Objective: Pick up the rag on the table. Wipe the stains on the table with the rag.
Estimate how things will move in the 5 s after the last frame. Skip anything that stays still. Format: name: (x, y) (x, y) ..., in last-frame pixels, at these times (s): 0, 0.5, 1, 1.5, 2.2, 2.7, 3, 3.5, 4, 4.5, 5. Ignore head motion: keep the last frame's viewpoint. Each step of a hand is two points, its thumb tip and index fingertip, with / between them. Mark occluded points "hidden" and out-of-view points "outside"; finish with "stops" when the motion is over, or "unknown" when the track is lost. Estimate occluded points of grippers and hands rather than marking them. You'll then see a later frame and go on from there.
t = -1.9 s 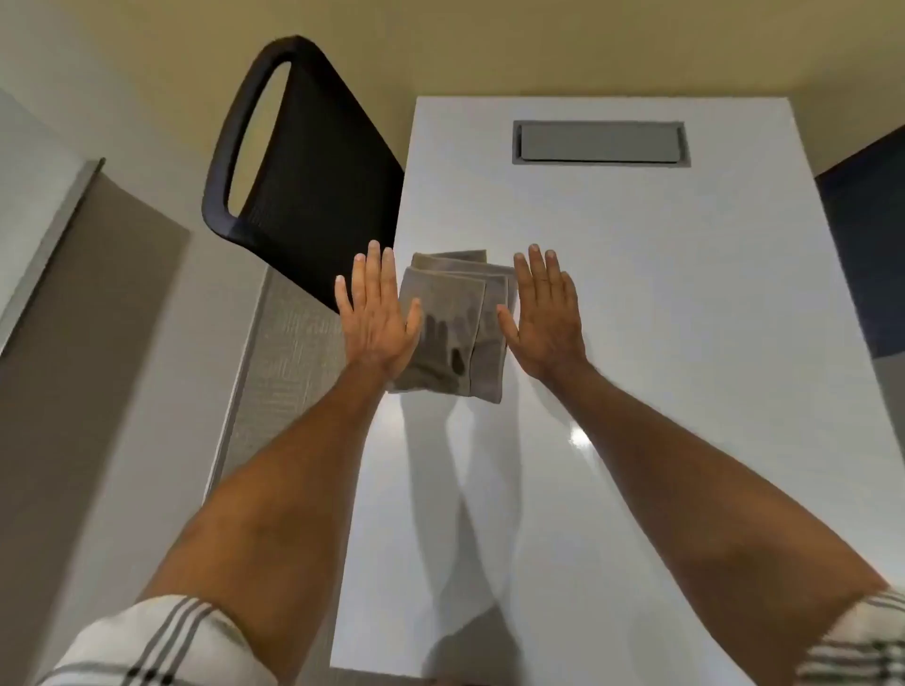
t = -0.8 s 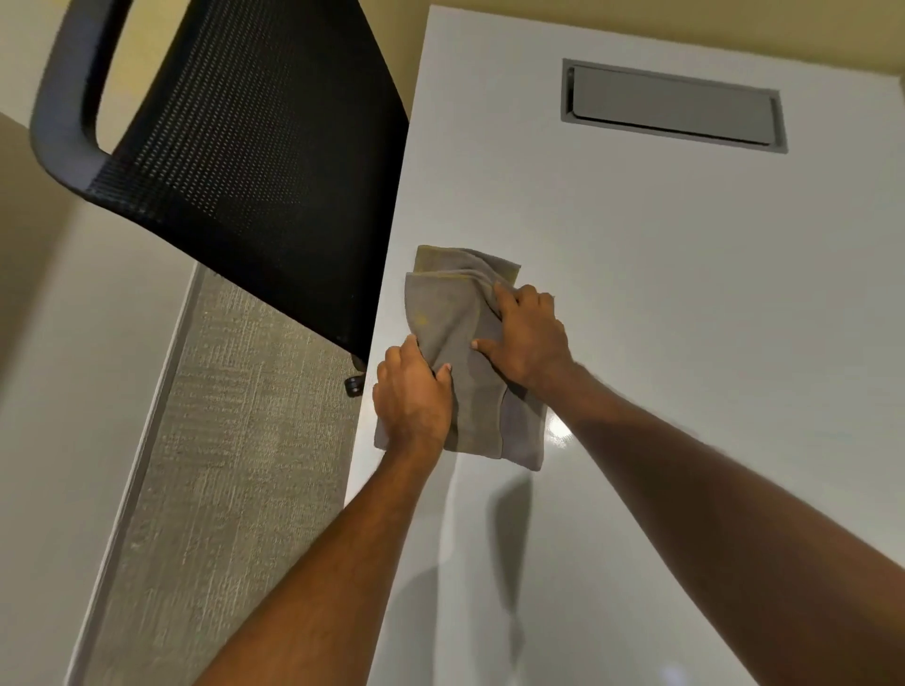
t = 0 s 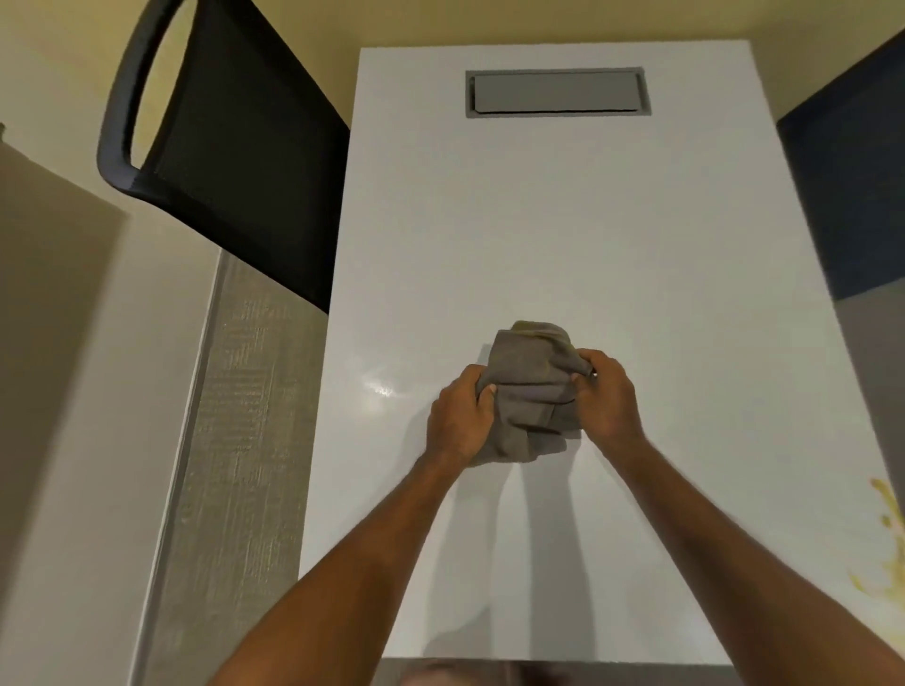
gray cloth rag: (532, 390) (722, 617) (702, 631) (686, 605) (750, 596) (797, 537) (811, 495) (828, 505) (826, 566) (845, 529) (827, 597)
left hand: (495, 387)/(493, 381) (686, 582)/(667, 555) (656, 615)/(632, 581) (646, 559)/(621, 522) (721, 475)/(710, 433) (732, 468)/(713, 423) (734, 469)/(710, 422) (726, 467)/(711, 422) (721, 466)/(708, 421) stops
right hand: (590, 380)/(578, 367) (799, 617)/(784, 584) (768, 608)/(757, 564) (620, 571)/(667, 538) (714, 563)/(754, 539) (759, 503)/(793, 475) (782, 463)/(805, 434) (806, 471)/(828, 450) (796, 527)/(834, 503) (822, 485)/(861, 468) (807, 553)/(861, 553)

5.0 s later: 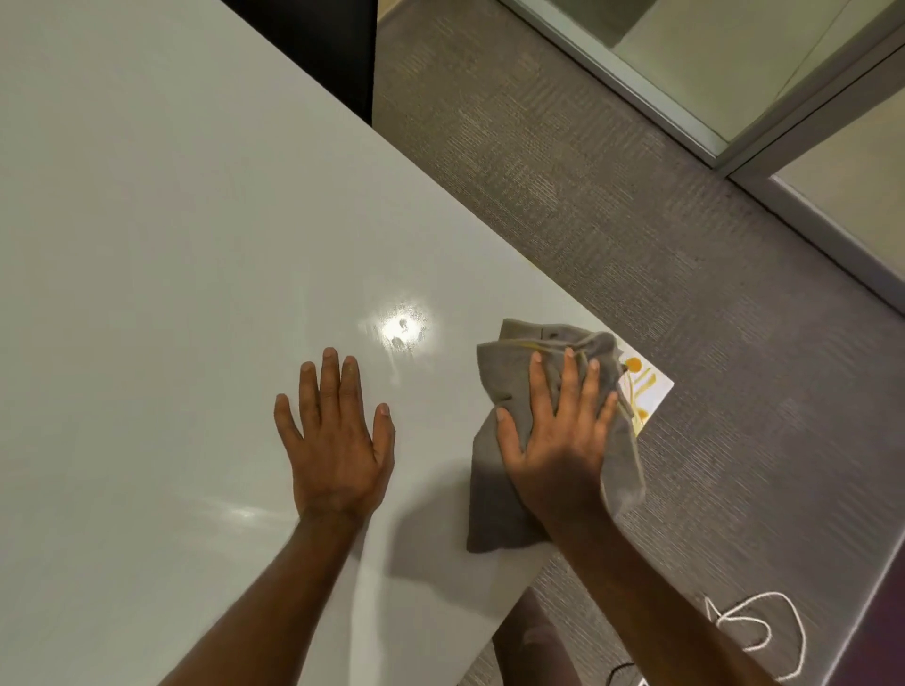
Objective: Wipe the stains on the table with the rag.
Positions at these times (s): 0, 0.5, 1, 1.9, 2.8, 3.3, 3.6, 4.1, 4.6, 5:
gray cloth rag: (552, 427) (519, 332) (580, 400) (606, 415) (482, 582) (493, 548) (596, 398) (483, 567) (456, 604) (569, 407)
right hand: (509, 405)/(547, 357) (475, 315)/(487, 264) (554, 377)/(587, 336) (582, 391)/(616, 352) (450, 579)/(490, 531) (468, 524)/(497, 474) (572, 378)/(600, 334) (465, 547)/(501, 498) (437, 577)/(463, 519) (536, 379)/(567, 331)

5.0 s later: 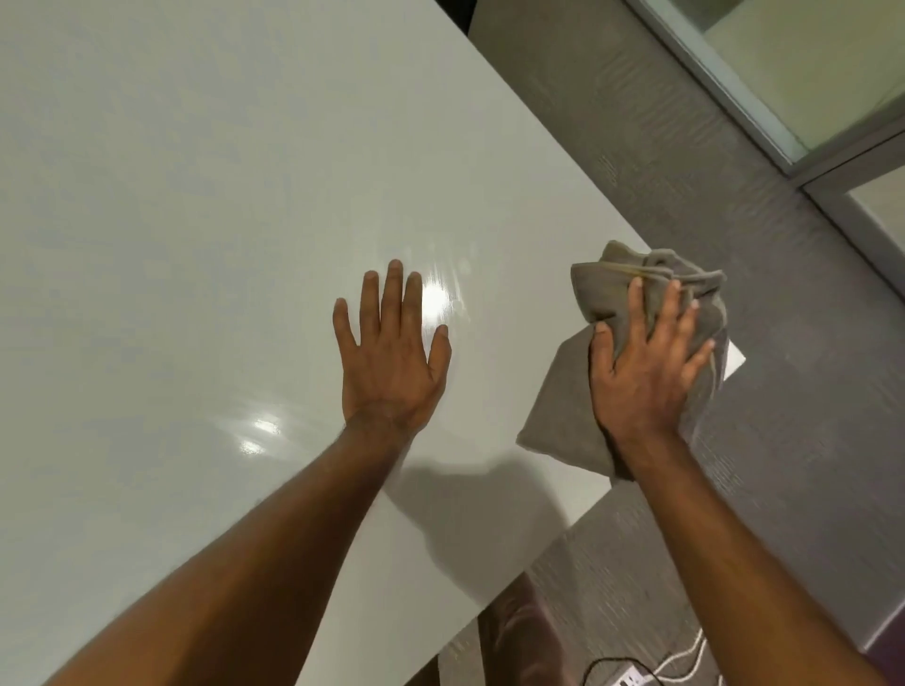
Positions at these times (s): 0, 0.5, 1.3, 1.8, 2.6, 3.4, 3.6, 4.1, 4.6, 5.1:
gray cloth rag: (632, 361) (579, 250) (459, 103) (521, 295) (463, 602) (580, 508) (636, 447) (705, 360) (488, 600) (620, 461)
left hand: (434, 328)/(402, 275) (428, 326)/(399, 277) (436, 322)/(402, 276) (437, 317)/(404, 272) (440, 340)/(420, 294) (599, 335)/(592, 274) (596, 333)/(590, 274) (595, 330)/(587, 274) (604, 334)/(592, 274) (613, 339)/(593, 278)
right hand: (602, 326)/(642, 283) (539, 217)/(566, 168) (412, 90)/(408, 36) (471, 294)/(482, 238) (439, 576)/(506, 541) (599, 470)/(645, 474) (661, 413)/(707, 418) (737, 339)/(778, 342) (496, 584)/(532, 564) (646, 433)/(679, 435)

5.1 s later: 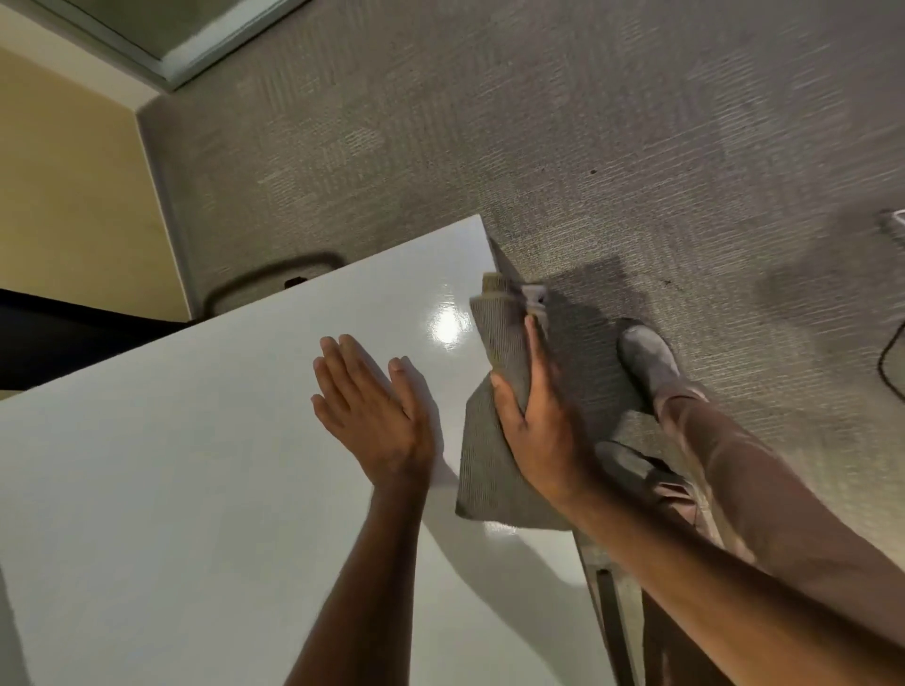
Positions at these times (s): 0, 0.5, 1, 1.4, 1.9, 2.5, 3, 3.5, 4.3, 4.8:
gray cloth rag: (513, 410) (455, 267) (428, 263) (356, 292) (242, 341) (385, 280) (261, 333) (193, 354) (407, 284) (362, 400)
left hand: (390, 365)/(341, 343) (377, 359)/(335, 344) (319, 404)/(281, 429) (321, 402)/(288, 432) (322, 404)/(288, 433) (318, 404)/(286, 432) (325, 400)/(290, 432) (321, 404)/(291, 436) (322, 398)/(286, 435) (376, 577)/(342, 591)
right hand: (493, 375)/(531, 318) (436, 243)/(428, 197) (394, 243)/(388, 212) (310, 293)/(315, 263) (189, 342)/(168, 315) (362, 289)/(332, 283) (240, 347)/(198, 336) (171, 364)/(131, 354) (407, 301)/(361, 268) (343, 449)/(299, 415)

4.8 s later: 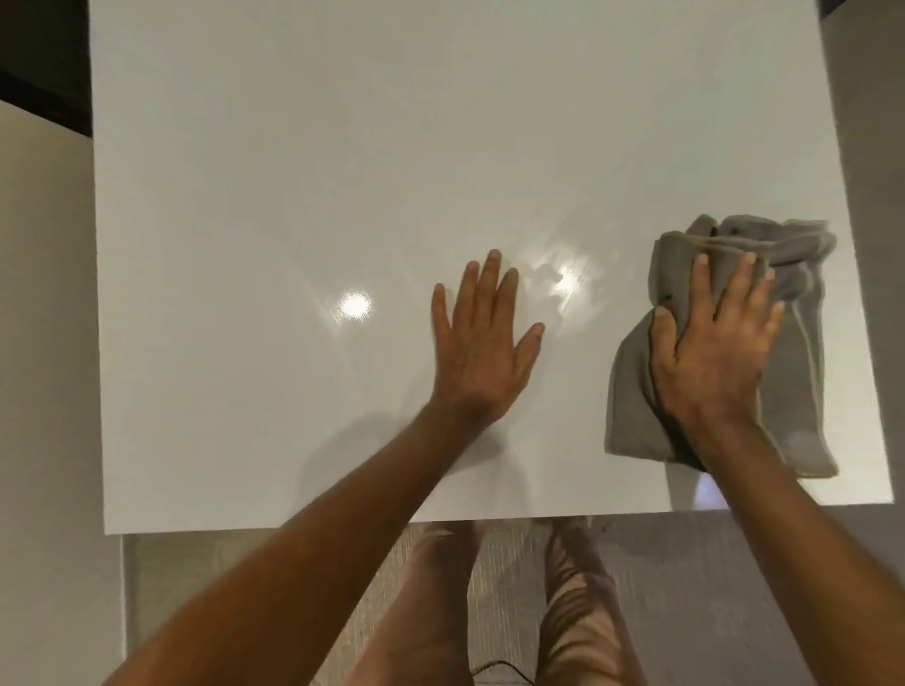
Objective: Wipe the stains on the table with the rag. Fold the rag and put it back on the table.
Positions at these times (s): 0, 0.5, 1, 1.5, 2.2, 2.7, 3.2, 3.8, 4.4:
gray cloth rag: (724, 347) (444, 300) (558, 405) (449, 393) (472, 450) (466, 458) (270, 387) (111, 65) (128, 53)
left hand: (531, 324)/(504, 273) (334, 345)/(306, 307) (345, 354)/(309, 312) (325, 352)/(315, 314) (410, 421)/(367, 391) (372, 440)/(364, 454) (174, 361)/(196, 377) (7, 48)/(43, 79) (73, 75)/(50, 50)
right hand: (666, 310)/(709, 261) (390, 308)/(402, 254) (511, 413)/(522, 355) (392, 416)/(391, 356) (537, 530)/(568, 479) (520, 496)/(556, 477) (346, 354)/(364, 345) outside (231, 37)/(242, 9)

